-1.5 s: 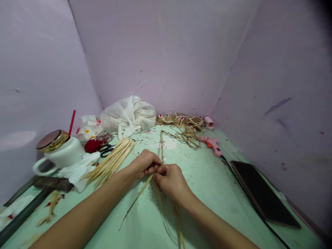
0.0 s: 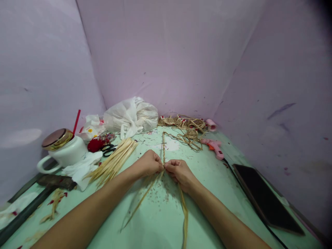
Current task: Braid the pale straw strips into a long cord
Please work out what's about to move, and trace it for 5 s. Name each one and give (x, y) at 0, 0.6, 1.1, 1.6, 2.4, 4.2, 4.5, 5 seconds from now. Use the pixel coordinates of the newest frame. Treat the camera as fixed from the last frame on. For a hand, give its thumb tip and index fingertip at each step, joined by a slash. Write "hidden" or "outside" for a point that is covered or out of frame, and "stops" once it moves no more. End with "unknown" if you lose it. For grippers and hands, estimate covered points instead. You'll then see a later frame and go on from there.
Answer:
left hand: (161, 169)/(161, 172) (160, 168)/(159, 172) (164, 165)/(164, 167) (163, 170)/(163, 173) (161, 172)/(159, 175) (161, 173)/(160, 175) (162, 171)/(164, 173) (162, 176)/(161, 178)
right hand: (163, 166)/(166, 170) (163, 165)/(165, 169) (165, 168)/(164, 168) (163, 170)/(160, 171) (164, 178)/(161, 180) (163, 173)/(164, 173) (163, 173)/(164, 174) (168, 176)/(167, 179)

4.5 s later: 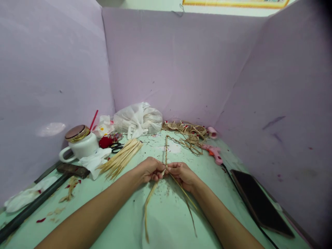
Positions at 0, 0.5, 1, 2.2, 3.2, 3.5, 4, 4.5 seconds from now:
left hand: (165, 168)/(166, 170) (165, 173)/(164, 174) (164, 172)/(161, 172) (167, 175)/(162, 179) (165, 174)/(163, 176) (164, 173)/(161, 174) (163, 174)/(163, 176) (165, 181)/(165, 181)
right hand: (166, 169)/(167, 171) (170, 173)/(168, 176) (168, 168)/(167, 174) (164, 172)/(166, 173) (167, 179)/(165, 182) (164, 175)/(167, 181) (165, 173)/(167, 176) (165, 174)/(166, 175)

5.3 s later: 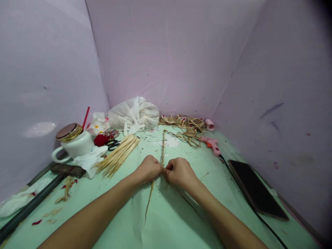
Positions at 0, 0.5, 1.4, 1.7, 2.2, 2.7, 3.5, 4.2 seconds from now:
left hand: (161, 172)/(159, 172) (162, 171)/(158, 171) (162, 170)/(160, 171) (162, 170)/(157, 171) (163, 169)/(157, 169) (162, 171)/(161, 172) (167, 184)/(167, 185) (162, 173)/(161, 174)
right hand: (168, 171)/(166, 173) (166, 172)/(165, 176) (164, 170)/(164, 172) (165, 171)/(162, 171) (163, 175)/(159, 174) (162, 169)/(162, 172) (164, 171)/(165, 171) (165, 174)/(164, 175)

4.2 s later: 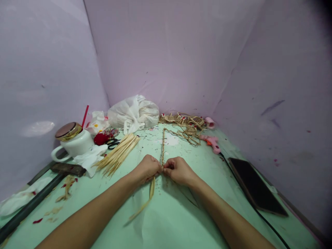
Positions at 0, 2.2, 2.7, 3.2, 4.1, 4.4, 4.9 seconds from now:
pale straw strip: hidden (154, 142) (162, 142) (171, 143) (180, 175) stops
right hand: (165, 171)/(163, 173) (148, 140)/(147, 135) unknown

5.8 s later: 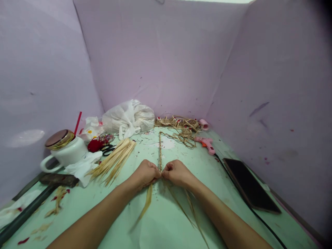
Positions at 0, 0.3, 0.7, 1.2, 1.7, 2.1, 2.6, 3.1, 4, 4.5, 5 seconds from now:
pale straw strip: (189, 201) (178, 202) (156, 206) (154, 209) (138, 236) (144, 210) (140, 211) (137, 209) (146, 199) (135, 208) (135, 206)
left hand: (159, 175)/(158, 177) (159, 176)/(158, 177) (161, 171)/(160, 174) (160, 177)/(157, 181) (162, 184)/(163, 182) (158, 167)/(158, 172) (161, 171)/(166, 179) (165, 173)/(163, 178) (162, 177)/(162, 182) (162, 176)/(160, 178) (163, 176)/(162, 178)
right hand: (166, 176)/(165, 178) (162, 174)/(164, 178) (157, 170)/(163, 170) (162, 174)/(166, 175) (163, 174)/(164, 173) (163, 177)/(164, 174) (165, 175)/(165, 170) (165, 174)/(166, 171) (168, 180)/(166, 182) (164, 183)/(165, 186) (162, 176)/(164, 179)

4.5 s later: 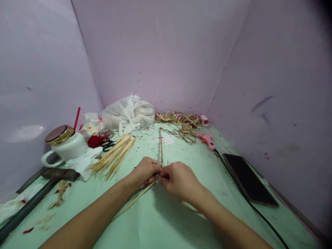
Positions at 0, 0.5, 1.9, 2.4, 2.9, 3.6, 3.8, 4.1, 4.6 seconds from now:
pale straw strip: (135, 201) (135, 199) (149, 228) (188, 202) (184, 209) (183, 205) (183, 200) (186, 210) (180, 203)
left hand: (162, 171)/(160, 173) (163, 171)/(161, 172) (167, 186)/(164, 191) (164, 171)/(160, 173) (163, 176)/(160, 175) (163, 173)/(160, 174) (162, 173)/(160, 175) (160, 176)/(160, 180) (127, 153)/(127, 154)
right hand: (163, 177)/(164, 180) (161, 171)/(163, 173) (162, 173)/(163, 171) (161, 172)/(163, 172) (166, 174)/(171, 178) (166, 169)/(167, 172) (162, 173)/(163, 175) stops

